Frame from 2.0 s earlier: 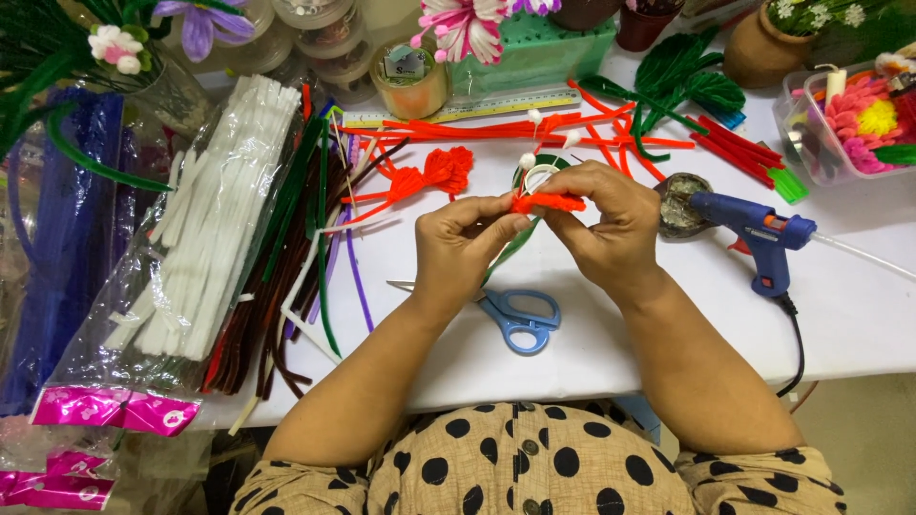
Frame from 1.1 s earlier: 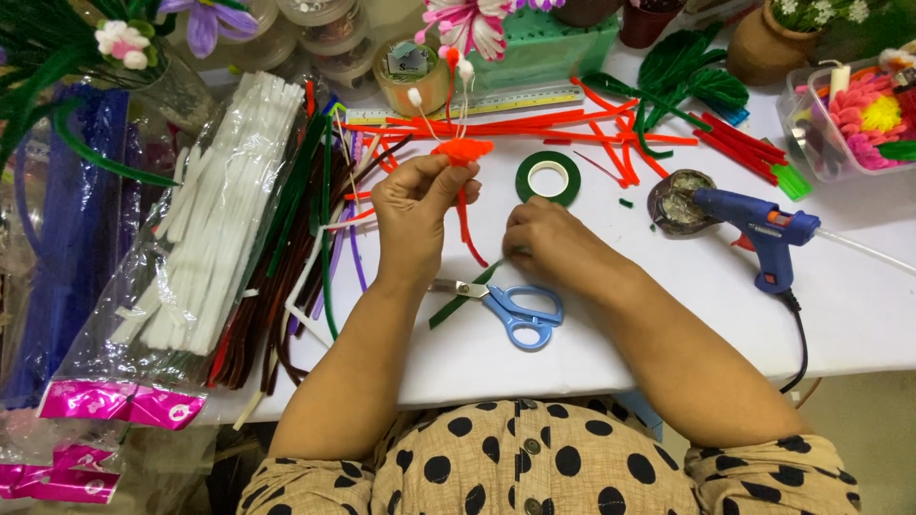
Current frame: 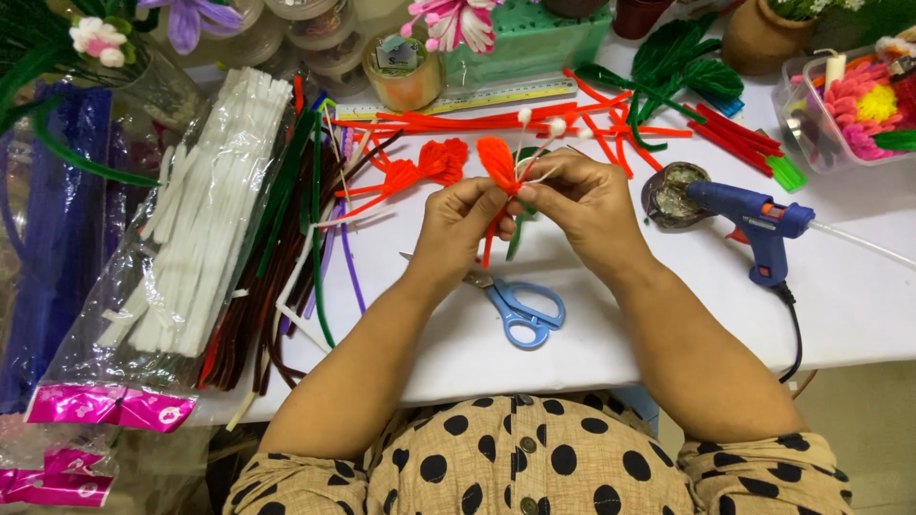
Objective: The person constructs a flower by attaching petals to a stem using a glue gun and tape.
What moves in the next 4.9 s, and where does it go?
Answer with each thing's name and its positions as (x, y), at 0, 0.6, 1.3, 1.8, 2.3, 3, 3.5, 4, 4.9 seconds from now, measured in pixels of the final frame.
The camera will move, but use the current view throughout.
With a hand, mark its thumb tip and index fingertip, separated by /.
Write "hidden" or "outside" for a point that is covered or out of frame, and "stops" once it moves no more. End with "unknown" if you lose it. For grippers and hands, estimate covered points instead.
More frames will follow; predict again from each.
stamen cluster with white and red tips: (532, 154) (544, 146) (530, 162) (534, 157) (510, 131) (522, 138) (533, 143) stops
blue hot glue gun: (756, 216) (756, 216) (756, 216) (756, 216) (756, 216) (684, 244) (631, 246) stops
left hand: (504, 187)/(517, 191) (488, 180)/(491, 170) (517, 194)/(515, 189) (518, 195)/(517, 187) (509, 178)/(513, 164) (524, 191)/(523, 174) (533, 192)/(527, 176) (537, 192)/(530, 178) (536, 192)/(536, 176)
right hand: (514, 192)/(518, 176) (532, 166)/(539, 175) (508, 191)/(517, 185) (516, 192)/(526, 181) (796, 271)/(835, 258) (659, 266)/(658, 248) (611, 259)/(617, 256) (610, 259)/(621, 263) (612, 256)/(621, 255)

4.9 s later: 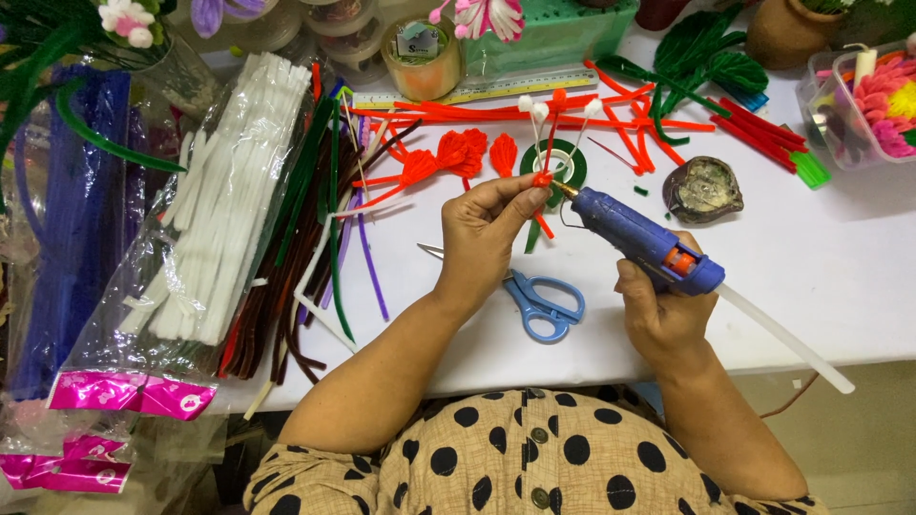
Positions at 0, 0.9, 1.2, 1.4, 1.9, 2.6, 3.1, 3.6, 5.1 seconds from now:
stamen cluster with white and red tips: (551, 140) (557, 142) (556, 142) (556, 143) (501, 106) (444, 80) (466, 91) (492, 95) (555, 137)
red pipe-cleaner petal: (502, 154) (502, 154) (502, 154) (502, 154) (502, 154) (502, 154) (507, 157) (575, 126) (568, 164)
blue hot glue gun: (648, 246) (650, 251) (648, 251) (653, 250) (800, 196) (780, 211) stops
left hand: (547, 188)/(547, 172) (548, 192)/(548, 176) (548, 192)/(546, 176) (548, 192)/(548, 176) (507, 167)/(504, 151) (462, 144)/(458, 131) (481, 146)/(472, 131) (498, 158)/(491, 138) (537, 199)/(542, 182)
right hand: (622, 255)/(631, 254) (625, 260)/(630, 263) (621, 259)/(627, 261) (624, 259)/(630, 262) (776, 212)/(769, 213) (773, 274)/(788, 300) (506, 154)/(510, 121) (561, 142)/(567, 121) (559, 167)/(566, 157)

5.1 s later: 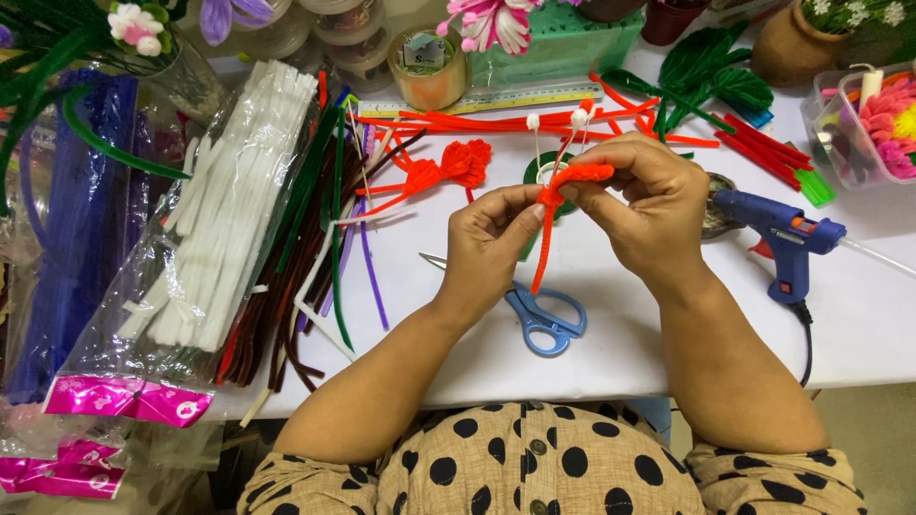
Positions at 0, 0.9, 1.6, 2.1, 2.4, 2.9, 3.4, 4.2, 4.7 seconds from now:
red pipe-cleaner petal: (575, 177) (563, 196) (561, 203) stops
left hand: (543, 209)/(547, 193) (544, 206)/(536, 193) (539, 209)/(537, 194) (539, 214)/(532, 198) (537, 222)/(528, 207) (543, 220)/(534, 197) stops
right hand: (565, 178)/(572, 169) (547, 187)/(560, 180) (546, 194)/(561, 187) (545, 204)/(560, 199) (548, 205)/(566, 196) (551, 202)/(574, 195) (549, 200)/(575, 195) (551, 199)/(572, 194) (547, 202)/(566, 196)

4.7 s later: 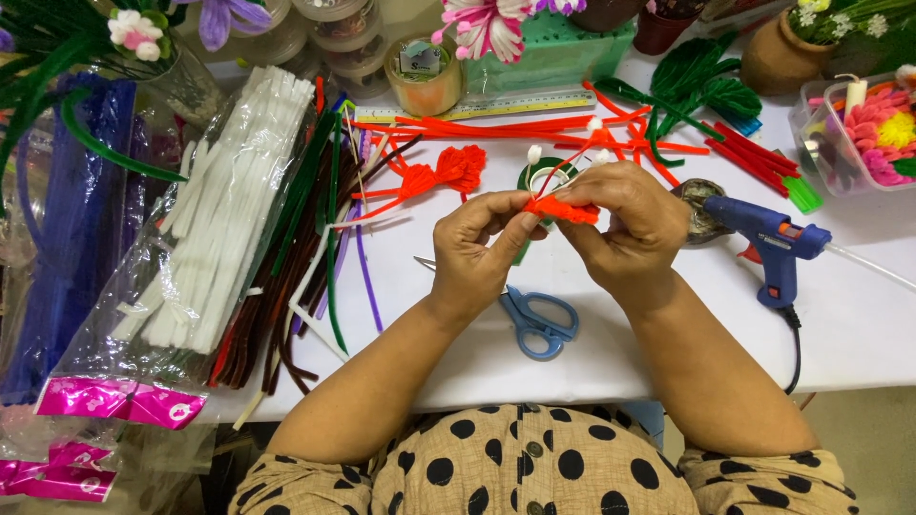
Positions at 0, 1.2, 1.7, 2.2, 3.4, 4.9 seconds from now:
stamen cluster with white and red tips: (563, 166) (547, 169) (549, 167) (521, 134) (558, 157) (556, 152)
red pipe-cleaner petal: (563, 210) (546, 215) (547, 220) (496, 177) (512, 170) (519, 173)
left hand: (539, 216)/(535, 197) (530, 211)/(526, 198) (531, 211)/(529, 197) (510, 188)/(527, 184) (517, 187)/(525, 185) (519, 196)/(526, 193)
right hand: (545, 206)/(565, 199) (534, 200)/(538, 201) (534, 203)/(539, 215) (540, 194)/(545, 183) (534, 189)/(537, 191) (579, 187)/(588, 172)

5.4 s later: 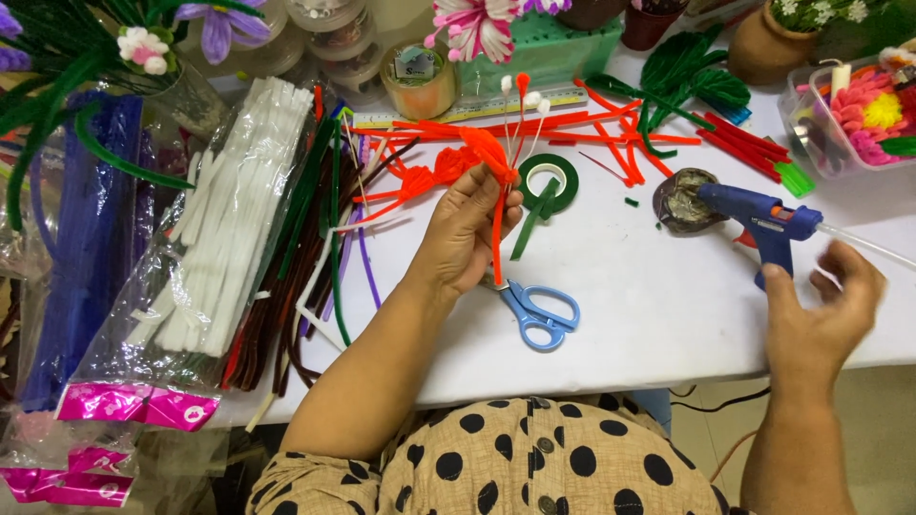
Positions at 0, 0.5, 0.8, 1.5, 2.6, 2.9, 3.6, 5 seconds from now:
stamen cluster with white and red tips: (520, 126) (536, 126) (542, 129) (553, 135) (555, 137) (544, 133) (363, 74) (367, 57)
red pipe-cleaner petal: (491, 154) (504, 154) (509, 158) (517, 163) (519, 166) (508, 157) (345, 114) (352, 99)
red pipe-cleaner petal: (417, 182) (417, 182) (417, 182) (417, 182) (417, 182) (417, 182) (417, 182) (451, 152)
blue hot glue gun: (764, 217) (762, 219) (675, 251) (644, 249) (649, 250) (686, 237) (760, 215) (765, 222)
left hand: (497, 179)/(504, 168) (510, 182)/(512, 170) (514, 185)/(519, 171) (519, 193)/(523, 176) (519, 195)/(521, 177) (511, 189)/(514, 172) (364, 139)/(366, 128) (371, 128)/(363, 110)
right hand: (772, 267)/(831, 244) (733, 237)/(735, 225) (644, 275)/(653, 247) (624, 273)/(646, 246) (628, 272)/(647, 255) (665, 251)/(688, 226) (739, 236)/(753, 225) (457, 154)/(460, 145)

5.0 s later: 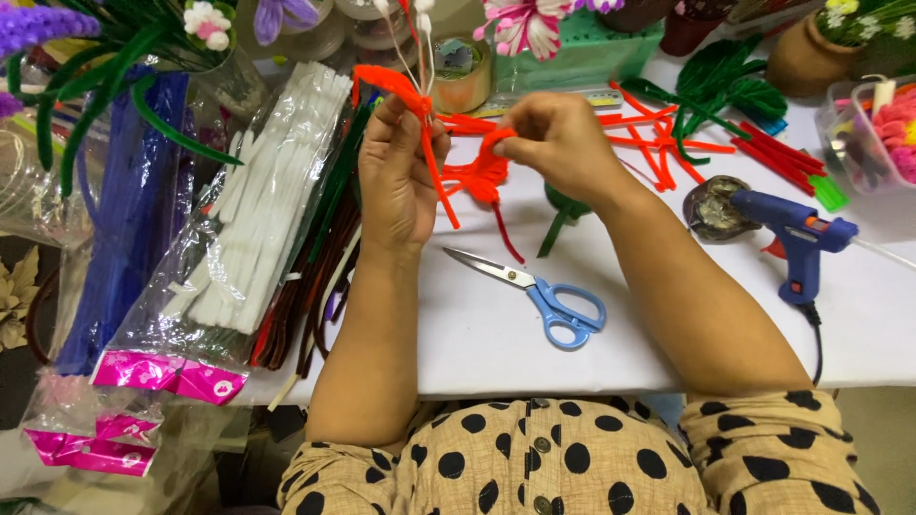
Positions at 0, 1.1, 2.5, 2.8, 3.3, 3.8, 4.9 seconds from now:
stamen cluster with white and red tips: (415, 46) (586, 135) (565, 130) (574, 133) (580, 133) (568, 125) (544, 189)
red pipe-cleaner petal: (396, 87) (554, 164) (540, 158) (547, 163) (551, 168) (538, 166) (541, 236)
red pipe-cleaner petal: (492, 145) (613, 173) (617, 166) (605, 166) (599, 166) (590, 162) (595, 208)
left hand: (413, 117)/(406, 99) (554, 188)/(545, 171) (542, 188)/(526, 163) (546, 192)/(531, 164) (548, 197)/(546, 179) (542, 189)/(537, 177) (553, 221)/(536, 218)
right hand: (492, 149)/(496, 139) (591, 195)/(596, 166) (595, 184)/(606, 157) (591, 181)/(597, 158) (578, 183)/(591, 159) (572, 174)/(618, 132) (565, 205)/(576, 204)

